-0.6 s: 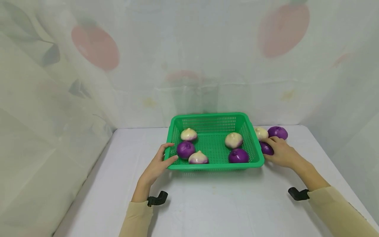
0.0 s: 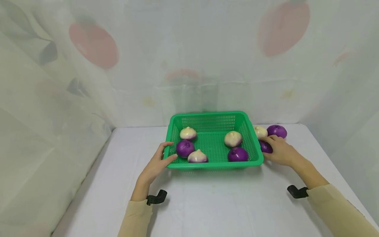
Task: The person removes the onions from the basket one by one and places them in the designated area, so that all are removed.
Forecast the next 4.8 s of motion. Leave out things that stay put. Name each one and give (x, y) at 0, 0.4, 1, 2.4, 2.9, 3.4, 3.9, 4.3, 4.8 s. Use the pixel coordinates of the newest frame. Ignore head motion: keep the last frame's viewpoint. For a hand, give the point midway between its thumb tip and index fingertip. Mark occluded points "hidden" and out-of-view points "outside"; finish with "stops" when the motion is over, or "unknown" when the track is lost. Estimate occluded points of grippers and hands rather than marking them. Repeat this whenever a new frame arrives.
right hand: (258, 147) (261, 141) (258, 133) (230, 133) (226, 136) (224, 139) (223, 140) stops

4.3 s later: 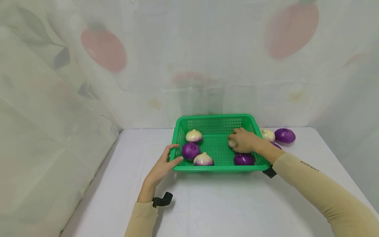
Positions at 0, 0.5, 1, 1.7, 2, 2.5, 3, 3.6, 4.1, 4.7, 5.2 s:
white onion with purple base: (235, 142) (233, 142) (236, 141) (245, 140) (253, 141) (267, 141) (282, 140) (292, 144) (292, 150) stops
right hand: (227, 144) (226, 144) (229, 144) (239, 145) (247, 145) (260, 145) (276, 143) (284, 146) (284, 151) (283, 153) (288, 149)

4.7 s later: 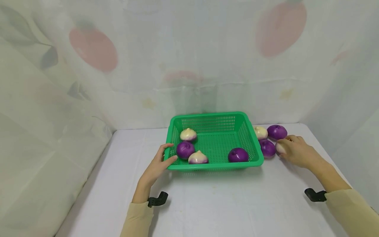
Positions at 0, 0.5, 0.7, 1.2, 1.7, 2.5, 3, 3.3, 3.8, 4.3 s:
right hand: (276, 150) (280, 146) (280, 142) (273, 140) (262, 144) (251, 148) stops

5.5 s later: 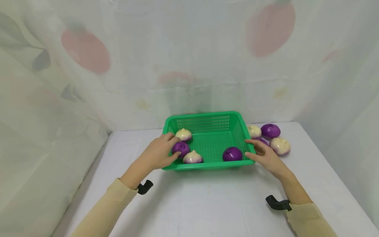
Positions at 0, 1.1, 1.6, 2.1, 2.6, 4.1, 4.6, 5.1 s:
white onion with purple base: (193, 157) (193, 157) (197, 158) (204, 156) (204, 156) (201, 151) (197, 148) (190, 144)
left hand: (176, 148) (189, 152) (194, 155) (201, 155) (203, 156) (203, 152) (199, 149) (192, 146)

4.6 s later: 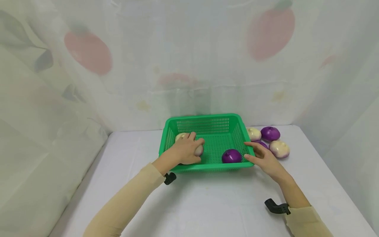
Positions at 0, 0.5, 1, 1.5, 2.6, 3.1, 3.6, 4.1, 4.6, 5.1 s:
white onion with purple base: (197, 149) (190, 145) (177, 139) (162, 133) (154, 134) (155, 139) (157, 140) (156, 140) stops
left hand: (198, 151) (191, 147) (176, 141) (162, 135) (154, 135) (155, 139) (159, 140) (158, 139) (152, 136) (153, 133)

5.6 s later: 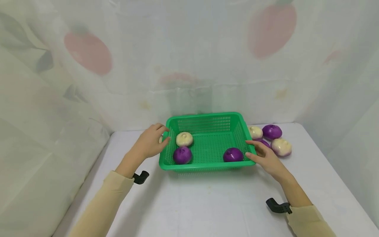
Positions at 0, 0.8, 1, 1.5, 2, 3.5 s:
left hand: (165, 136) (179, 146) (181, 147) (182, 149) (184, 152) (187, 152)

